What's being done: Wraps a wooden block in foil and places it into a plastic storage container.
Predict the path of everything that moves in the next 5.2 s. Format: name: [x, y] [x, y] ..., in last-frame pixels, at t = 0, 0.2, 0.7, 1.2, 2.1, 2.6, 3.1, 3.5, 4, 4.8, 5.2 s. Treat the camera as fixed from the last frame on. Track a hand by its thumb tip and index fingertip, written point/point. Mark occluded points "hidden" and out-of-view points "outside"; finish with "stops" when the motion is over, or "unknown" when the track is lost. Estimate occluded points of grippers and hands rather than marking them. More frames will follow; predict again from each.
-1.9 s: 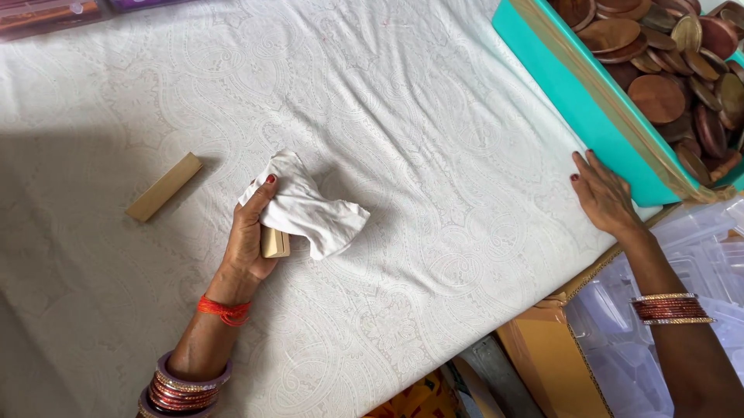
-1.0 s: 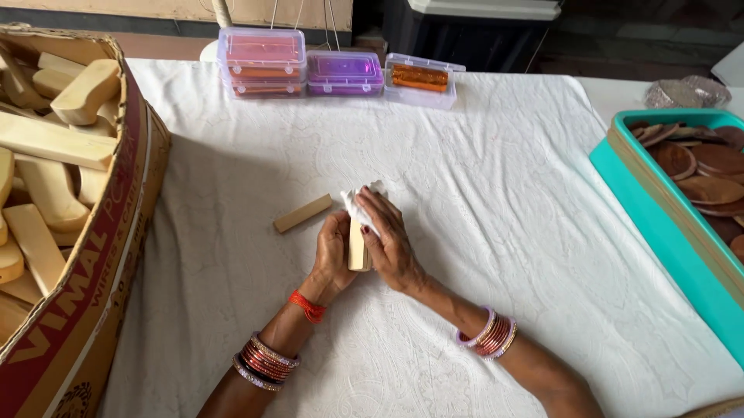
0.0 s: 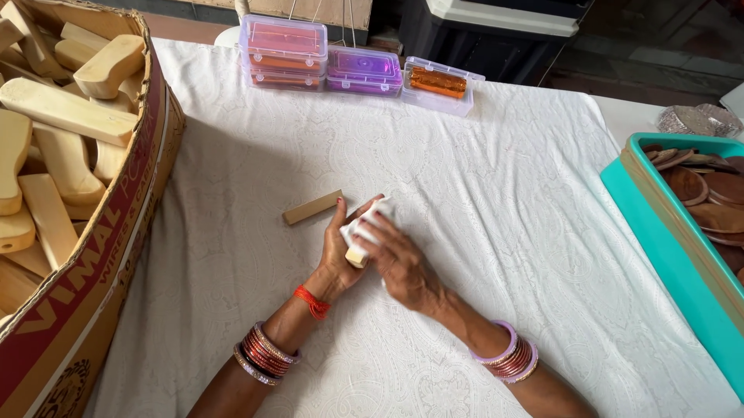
pale grooved wooden block: [363, 238] [363, 242] [366, 238] [364, 229] [369, 247] [375, 243] [379, 243] [364, 233] [362, 235] [352, 232] [366, 253]
small white wiping cloth: [367, 225] [369, 222] [378, 220] [374, 232] [380, 222] [391, 214] [399, 211] [368, 238] [370, 234] [351, 258] [382, 231]
left hand: [342, 203]/[381, 206] [331, 201]/[378, 201] [350, 211]/[376, 203] [357, 214]/[375, 211] [360, 218]/[371, 197] [334, 204]/[380, 203] [338, 206]/[384, 210] [328, 204]/[366, 201] [353, 215]/[369, 209] [348, 221]/[361, 215] [362, 229]/[379, 221]
right hand: [379, 254]/[355, 241] [381, 246]/[360, 231] [387, 242]/[370, 220] [383, 248]/[367, 222] [386, 245]/[371, 222] [399, 241]/[374, 217] [401, 231]/[388, 204] [378, 256]/[360, 232] [380, 254]/[362, 230] [361, 283]/[344, 253] [390, 257]/[369, 228]

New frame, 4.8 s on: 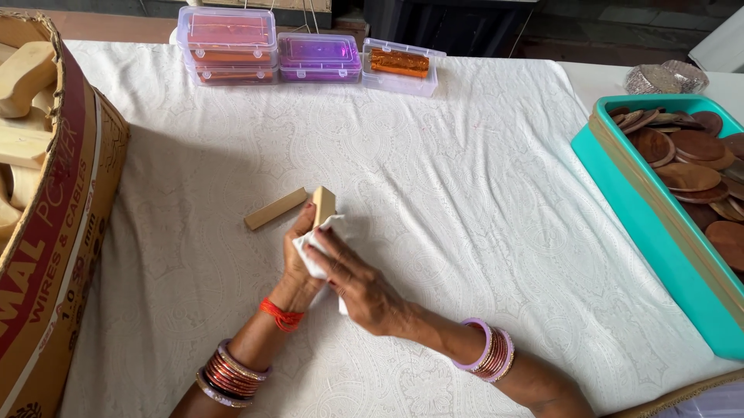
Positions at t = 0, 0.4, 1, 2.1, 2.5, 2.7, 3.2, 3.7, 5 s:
pale grooved wooden block: [322, 221] [339, 241] [329, 217] [332, 216] [336, 218] [343, 235] [331, 220] [338, 232] [335, 234]
small white wiping cloth: [321, 248] [351, 217] [322, 245] [324, 241] [326, 246] [351, 207] [335, 229] [347, 211] [349, 206]
left hand: [316, 210]/[331, 201] [332, 216]/[350, 206] [294, 200]/[336, 194] [294, 197]/[336, 197] [293, 201]/[340, 204] [297, 201]/[346, 204] [327, 211]/[341, 203] [336, 211]/[352, 212] [329, 208]/[344, 209]
right hand: [334, 272]/[312, 244] [363, 242]/[336, 215] [344, 266]/[309, 248] [349, 258]/[316, 245] [352, 265]/[314, 253] [366, 230]/[336, 219] [354, 246]/[334, 220] [362, 237]/[340, 214] [370, 232]/[346, 208]

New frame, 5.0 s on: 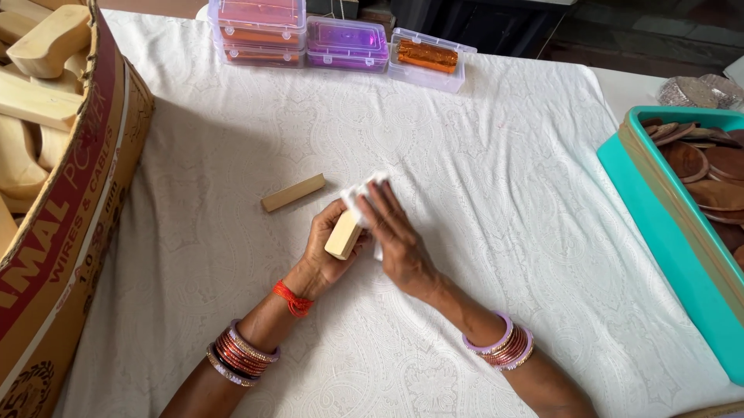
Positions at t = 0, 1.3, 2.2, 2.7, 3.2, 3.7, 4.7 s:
pale grooved wooden block: [348, 228] [352, 203] [342, 206] [340, 208] [351, 225] [359, 232] [345, 236]
small white wiping cloth: [365, 200] [339, 223] [334, 228] [335, 227] [369, 214] [373, 205] [357, 209]
left hand: [343, 200]/[358, 203] [308, 183]/[355, 184] [334, 199]/[350, 192] [334, 196]/[350, 188] [348, 200]/[368, 199] [351, 201]/[364, 188] [333, 197]/[360, 194]
right hand: [383, 227]/[362, 201] [361, 241]/[333, 228] [363, 253]/[333, 233] [362, 251]/[334, 232] [374, 237]/[364, 204] [378, 233]/[371, 198] [374, 244]/[347, 216]

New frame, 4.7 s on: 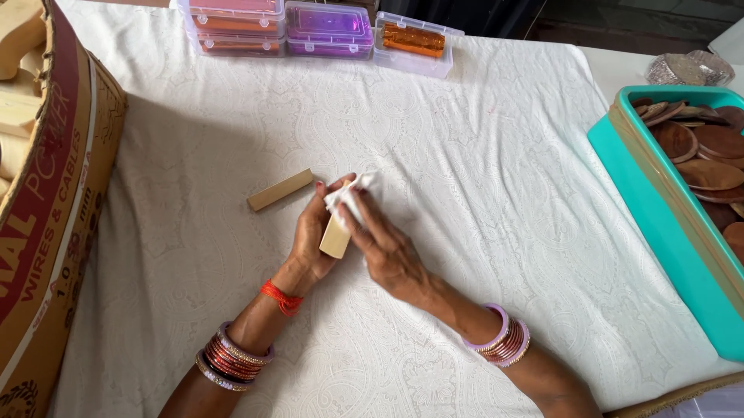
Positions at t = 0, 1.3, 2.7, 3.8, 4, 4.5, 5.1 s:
pale grooved wooden block: [339, 226] [329, 200] [333, 205] [326, 198] [343, 222] [346, 223] [350, 219]
small white wiping cloth: [351, 199] [333, 227] [333, 220] [326, 230] [366, 184] [367, 185] [374, 187]
left hand: [326, 187]/[354, 183] [322, 182]/[333, 176] [328, 190]/[353, 191] [318, 182]/[341, 187] [336, 192]/[356, 197] [338, 192]/[359, 197] [343, 195]/[358, 182]
right hand: [369, 234]/[340, 207] [354, 252]/[328, 228] [352, 246]/[327, 226] [349, 252]/[315, 233] [373, 216]/[352, 191] [377, 217]/[356, 188] [378, 218]/[366, 184]

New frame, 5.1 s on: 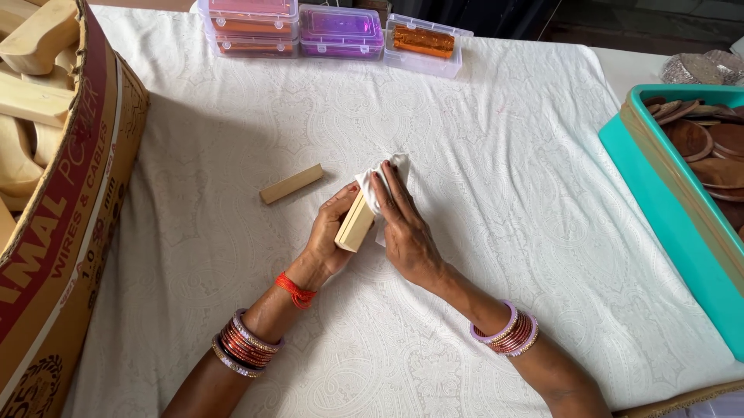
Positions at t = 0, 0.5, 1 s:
left hand: [351, 194]/[367, 182] [335, 181]/[366, 185] [335, 187]/[362, 196]

